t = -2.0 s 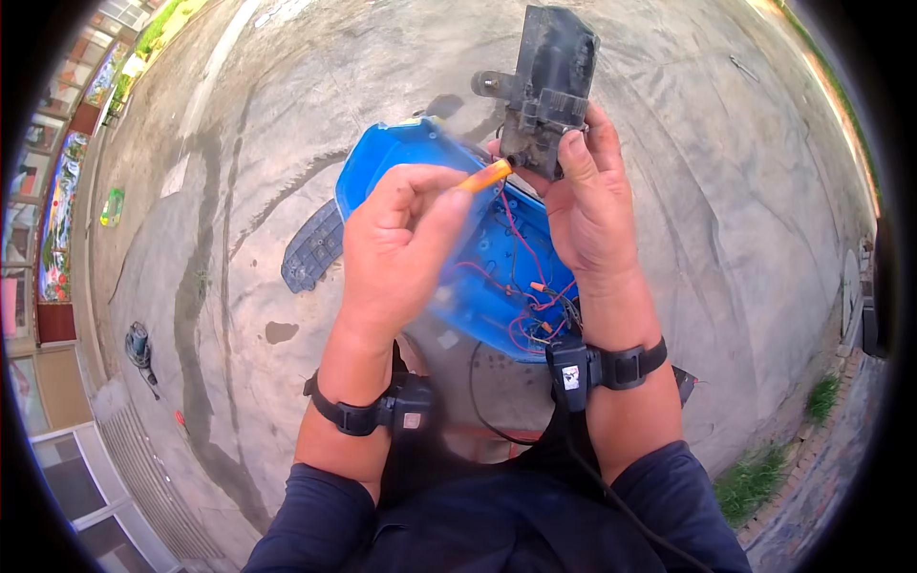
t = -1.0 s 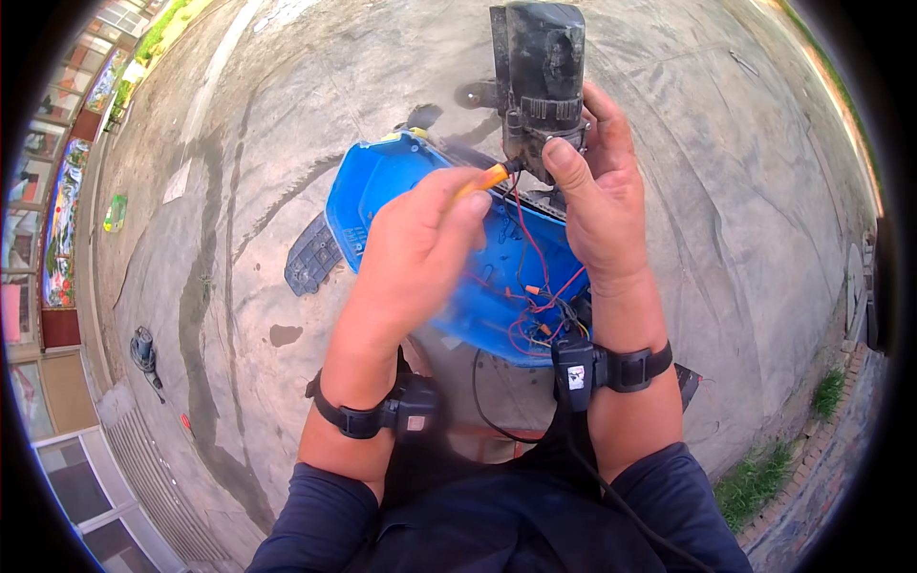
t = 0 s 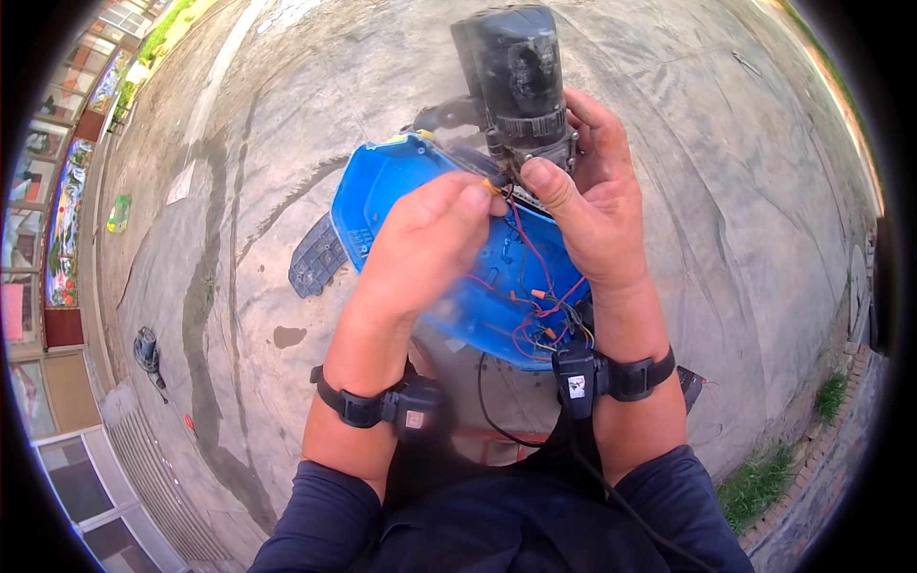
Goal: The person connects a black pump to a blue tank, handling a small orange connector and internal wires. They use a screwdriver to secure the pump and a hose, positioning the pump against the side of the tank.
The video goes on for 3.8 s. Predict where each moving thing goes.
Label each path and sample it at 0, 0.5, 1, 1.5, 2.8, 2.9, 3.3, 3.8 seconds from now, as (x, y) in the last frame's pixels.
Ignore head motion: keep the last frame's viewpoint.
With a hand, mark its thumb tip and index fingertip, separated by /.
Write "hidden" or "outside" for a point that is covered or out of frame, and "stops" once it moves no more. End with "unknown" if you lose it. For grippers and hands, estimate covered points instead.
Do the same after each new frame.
black pump: (521, 97) (514, 95) (505, 103) (496, 110) (494, 121) (495, 121) (508, 125) (517, 121)
orange hose: (489, 188) (483, 182) (490, 188) (494, 194) (500, 204) (501, 203) (501, 209) (503, 198)
left hand: (480, 180)/(500, 206) (489, 187)/(490, 197) (495, 200)/(481, 188) (503, 207)/(489, 190) (503, 218)/(489, 219) (504, 217)/(490, 217) (511, 226)/(497, 210) (497, 216)/(490, 201)
right hand: (522, 169)/(555, 87) (512, 168)/(547, 95) (511, 169)/(535, 101) (504, 175)/(529, 109) (515, 186)/(523, 102) (512, 185)/(520, 102) (521, 183)/(527, 110) (525, 165)/(541, 110)

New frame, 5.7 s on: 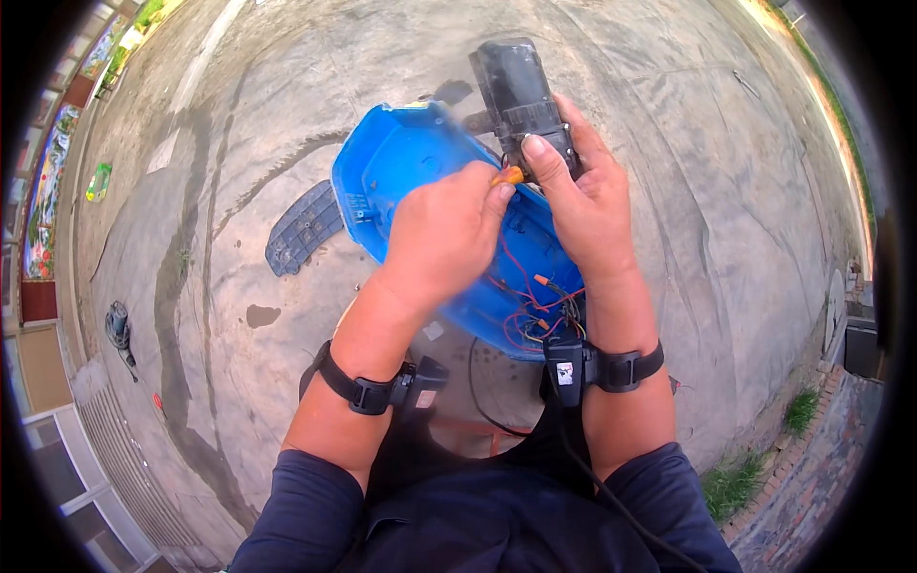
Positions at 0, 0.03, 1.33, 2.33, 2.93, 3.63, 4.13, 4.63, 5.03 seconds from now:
orange hose: (507, 176) (508, 176) (500, 177) (496, 181) (469, 201) (469, 201) (514, 176) (512, 176) (468, 210)
blue plastic tank: (494, 251) (494, 251) (494, 251) (494, 251) (470, 231) (461, 248) stops
left hand: (508, 187)/(491, 193) (509, 187)/(491, 193) (488, 191)/(485, 185) (458, 188)/(449, 173) (364, 161)/(343, 152) (422, 159)/(406, 142) (516, 190)/(512, 178) (505, 183)/(502, 183) (417, 147)/(414, 149)

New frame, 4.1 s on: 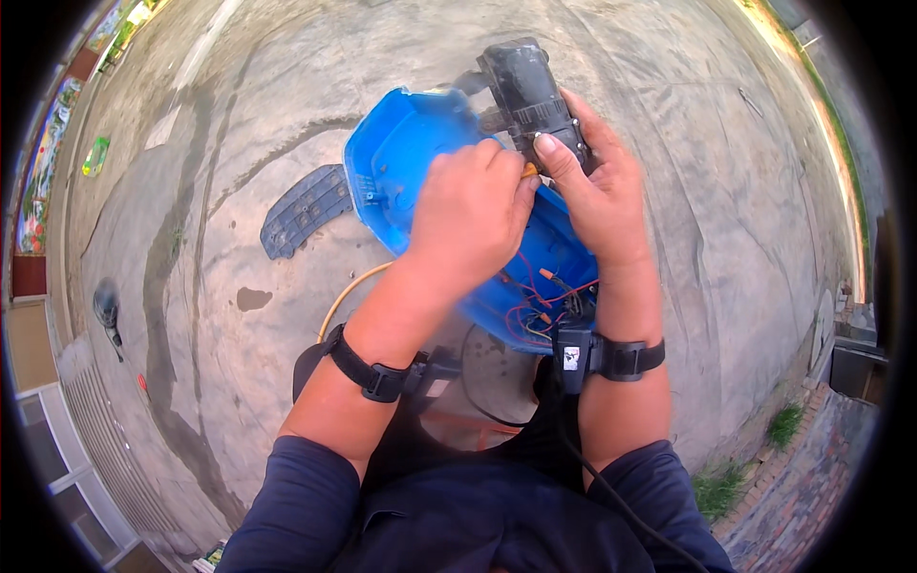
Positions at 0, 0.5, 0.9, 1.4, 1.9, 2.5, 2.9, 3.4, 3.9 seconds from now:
black pump: (530, 105) (529, 101) (531, 103) (515, 108) (477, 131) (413, 106) (393, 123) (401, 115) (411, 136)
orange hose: (529, 170) (527, 170) (437, 213) stops
left hand: (527, 185)/(525, 172) (518, 177)/(514, 176) (432, 134)/(428, 137) (422, 131)/(412, 106) (446, 98)/(451, 89) (358, 85)/(379, 90) (332, 107)/(363, 109) (354, 98)/(365, 95) (376, 122)/(372, 103)
right hand: (539, 143)/(556, 99) (538, 144)/(555, 99) (537, 146)/(556, 100) (533, 150)/(545, 100) (506, 174)/(510, 110) (532, 155)/(546, 113) (516, 186)/(516, 155) (520, 180)/(519, 155) (523, 174)/(524, 150)

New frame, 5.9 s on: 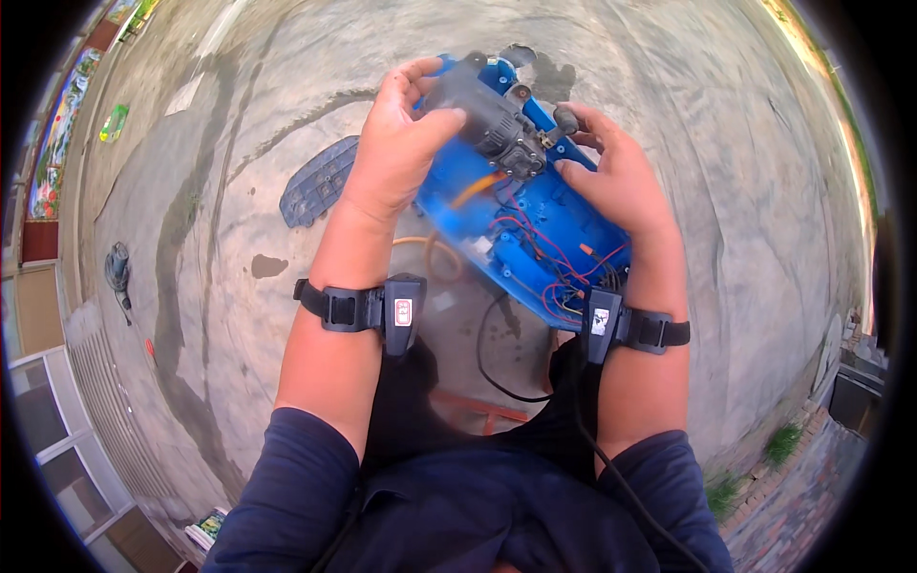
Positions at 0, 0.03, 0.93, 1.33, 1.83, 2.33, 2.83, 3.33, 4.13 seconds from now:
black pump: (487, 122) (487, 121) (494, 126) (496, 120) (502, 111) (544, 105) (559, 108) stops
orange hose: (476, 188) (476, 188) (476, 188) (476, 188) (476, 188) (476, 188) (534, 158) stops
left hand: (458, 113)/(443, 65) (458, 112)/(443, 65) (480, 112)/(454, 78) (478, 103)/(451, 71) (505, 118)/(462, 58) (483, 129)/(470, 104) (531, 172)/(527, 158) (538, 168)/(532, 172) (531, 174)/(526, 167)
right hand: (561, 164)/(567, 110) (560, 166)/(566, 108) (552, 144)/(554, 115) (555, 142)/(559, 113) (493, 164)/(531, 79) (532, 134)/(555, 90) (550, 129)/(566, 91) (558, 134)/(572, 90) (560, 129)/(569, 93)

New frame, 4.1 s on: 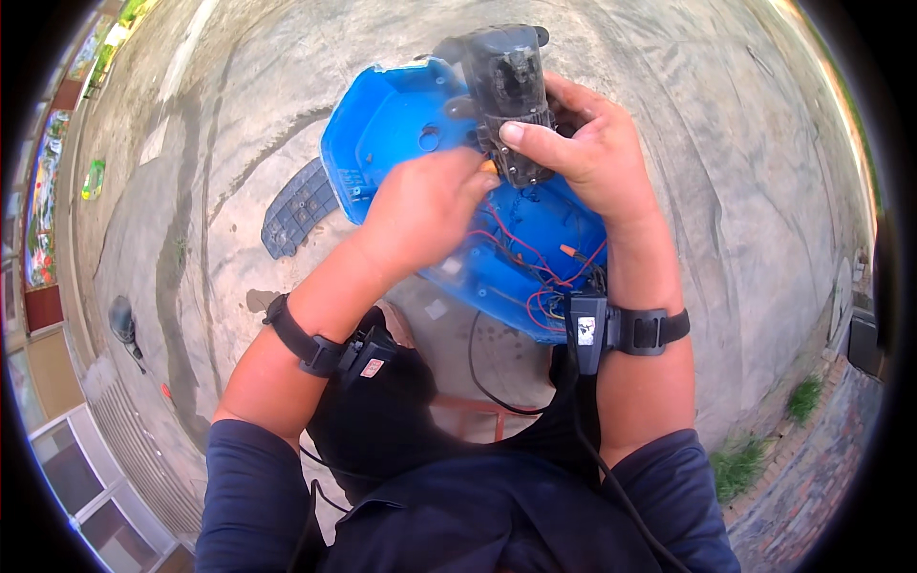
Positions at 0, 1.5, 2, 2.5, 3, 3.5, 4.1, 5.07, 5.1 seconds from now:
black pump: (509, 102) (516, 102) (523, 99) (525, 96) (481, 118) (454, 229) (453, 221) (447, 231) (447, 231)
orange hose: (487, 168) (475, 165) (449, 168) (429, 181) (375, 163) (355, 164) stops
left hand: (487, 182)/(482, 173) (470, 177)/(469, 166) (446, 174)/(452, 169) (438, 197)/(446, 182) (405, 182)/(388, 155) (398, 172)/(377, 156) (413, 167)/(390, 144) stops
right hand: (504, 132)/(515, 82) (503, 126)/(511, 84) (514, 114)/(529, 76) (513, 117)/(521, 75) (510, 158)/(522, 91) (500, 260)/(498, 193) (496, 246)/(512, 187) (455, 134)/(446, 130) (453, 134)/(445, 131)

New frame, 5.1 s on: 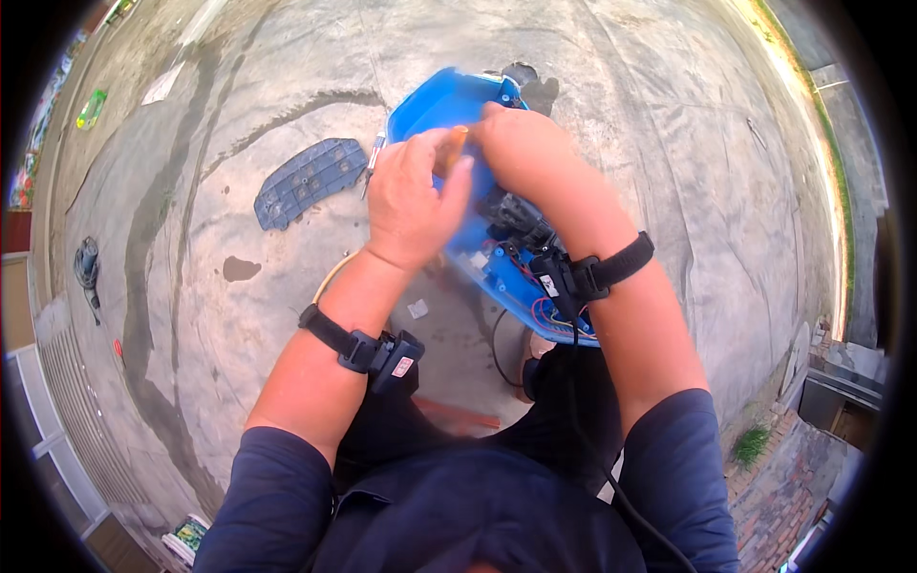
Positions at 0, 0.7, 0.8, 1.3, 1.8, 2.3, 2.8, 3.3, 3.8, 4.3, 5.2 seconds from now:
black pump: (519, 222) (519, 222) (519, 222) (519, 222) (519, 222) (519, 222) (525, 213) (586, 169) (582, 138) (587, 139) (580, 133)
orange hose: (454, 142) (469, 148) (476, 149) (474, 156) (479, 152) (478, 150) (478, 147) (479, 145) (510, 162) (515, 168) (535, 187)
small metal hose nut: hidden (508, 136) (509, 137) (483, 149) (468, 175) hidden hidden hidden hidden hidden hidden
left hand: (464, 164)/(449, 138) (468, 168)/(467, 135) (471, 170)/(475, 137) (472, 177)/(474, 151) (475, 184)/(474, 141) (476, 176)/(471, 155) (471, 173)/(468, 153) (470, 173)/(475, 145) (491, 178)/(500, 156) (500, 176)/(508, 158) (531, 195)/(529, 187)
right hand: (491, 146)/(483, 142) (512, 150)/(505, 126) (514, 151)/(507, 126) (487, 159)/(485, 139) (478, 176)/(477, 167) (532, 192)/(530, 166) (527, 245)/(543, 197) (586, 170)/(586, 154) (565, 149)/(589, 125) (576, 148)/(593, 130) (554, 133)/(593, 125)

